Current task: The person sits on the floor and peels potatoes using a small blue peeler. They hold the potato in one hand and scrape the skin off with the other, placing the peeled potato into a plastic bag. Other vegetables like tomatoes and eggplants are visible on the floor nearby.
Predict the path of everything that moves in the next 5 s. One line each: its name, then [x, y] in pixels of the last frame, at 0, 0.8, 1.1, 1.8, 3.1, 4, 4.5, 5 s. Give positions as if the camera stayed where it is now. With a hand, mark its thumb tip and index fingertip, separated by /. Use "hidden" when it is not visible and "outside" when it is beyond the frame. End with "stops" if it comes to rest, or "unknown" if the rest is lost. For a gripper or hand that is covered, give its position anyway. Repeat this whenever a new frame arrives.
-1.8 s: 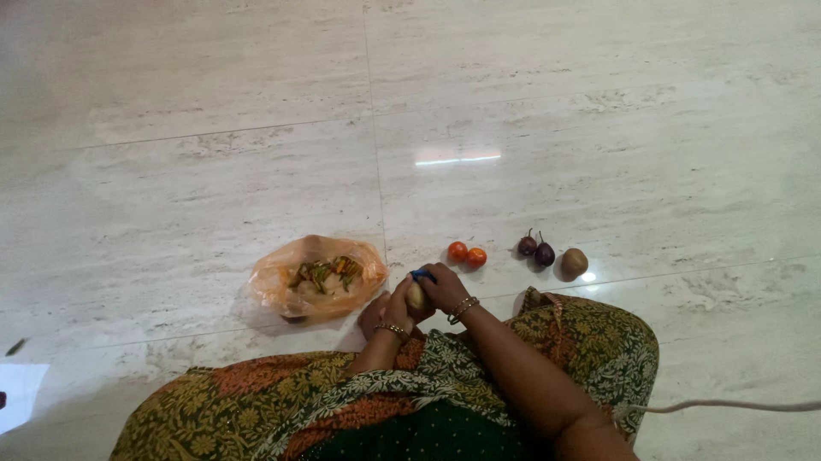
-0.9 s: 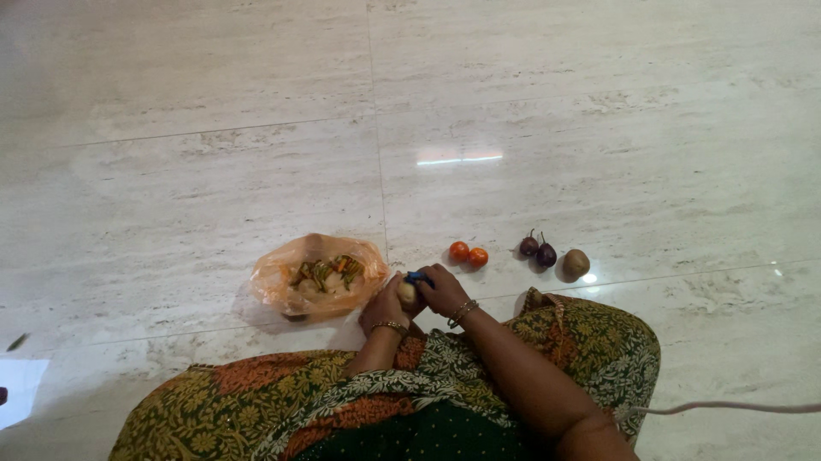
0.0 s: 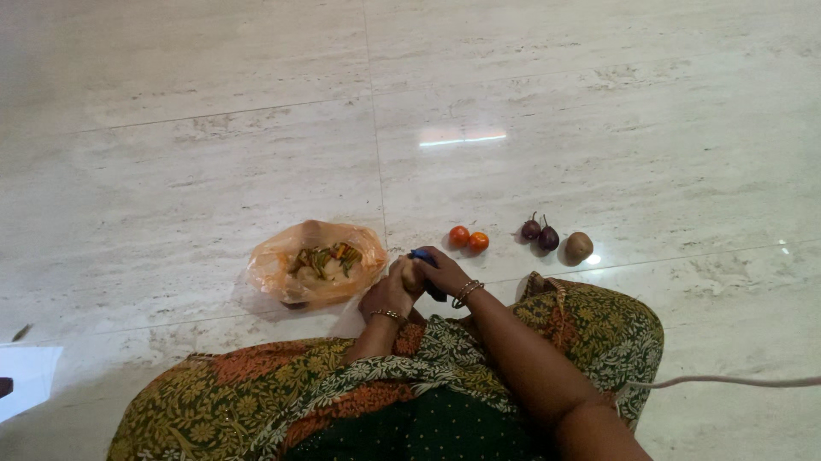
small blue peeler: [422, 256] [554, 199] [610, 222] [588, 226] [579, 192] [577, 181] [499, 238] [452, 262]
pale yellow-brown potato: [410, 274] [539, 207] hidden hidden hidden hidden [597, 237] [597, 237]
small purple eggplant: hidden hidden hidden hidden hidden hidden [415, 247] [439, 274]
left hand: [412, 270]/[407, 258] [323, 242]/[334, 245] [317, 257]/[313, 267] [324, 278]/[302, 266] [328, 246]/[322, 254] [336, 258]/[328, 263] [413, 248]/[417, 239] [433, 271]/[430, 266]
right hand: [416, 262]/[415, 252] [539, 195]/[541, 196] [588, 222]/[609, 226] [573, 227]/[598, 231] [570, 186]/[580, 187] [569, 177]/[576, 173] [499, 241]/[503, 230] [450, 267]/[451, 254]

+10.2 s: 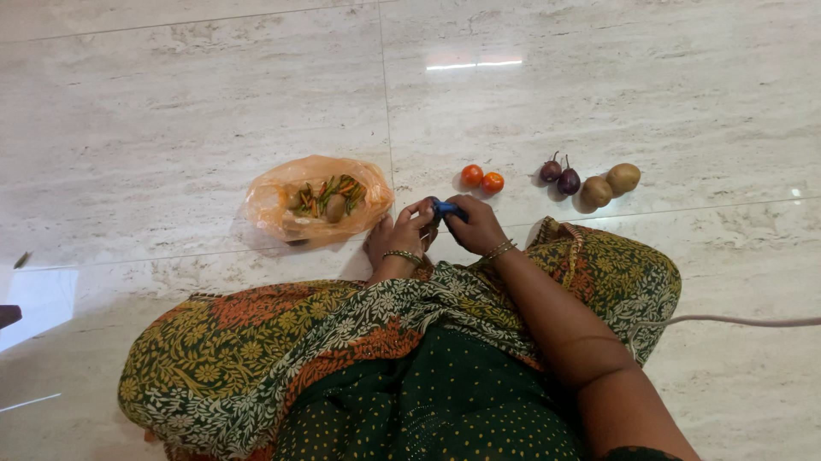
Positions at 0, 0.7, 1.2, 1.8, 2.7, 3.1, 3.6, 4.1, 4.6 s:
small purple eggplant: [431, 214] [434, 217] [433, 216] [446, 223] [435, 225] [429, 224] [438, 226] stops

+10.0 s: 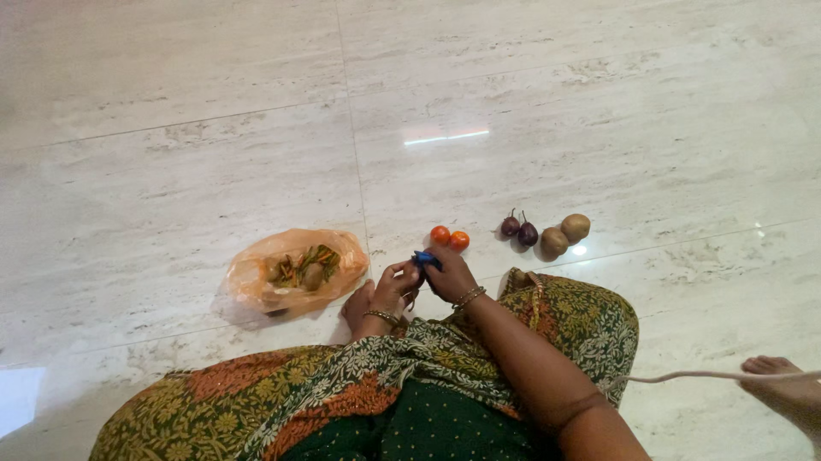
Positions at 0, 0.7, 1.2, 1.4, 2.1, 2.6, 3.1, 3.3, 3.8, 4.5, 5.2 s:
right hand: [427, 264]/[424, 253] [422, 273]/[419, 264] [417, 278]/[414, 268] [423, 270]/[421, 260] [424, 269]/[422, 259] [423, 270]/[420, 262] [425, 269]/[424, 263] [423, 274]/[421, 264] [422, 276]/[420, 268] [431, 267]/[428, 260] [424, 271]/[421, 263]

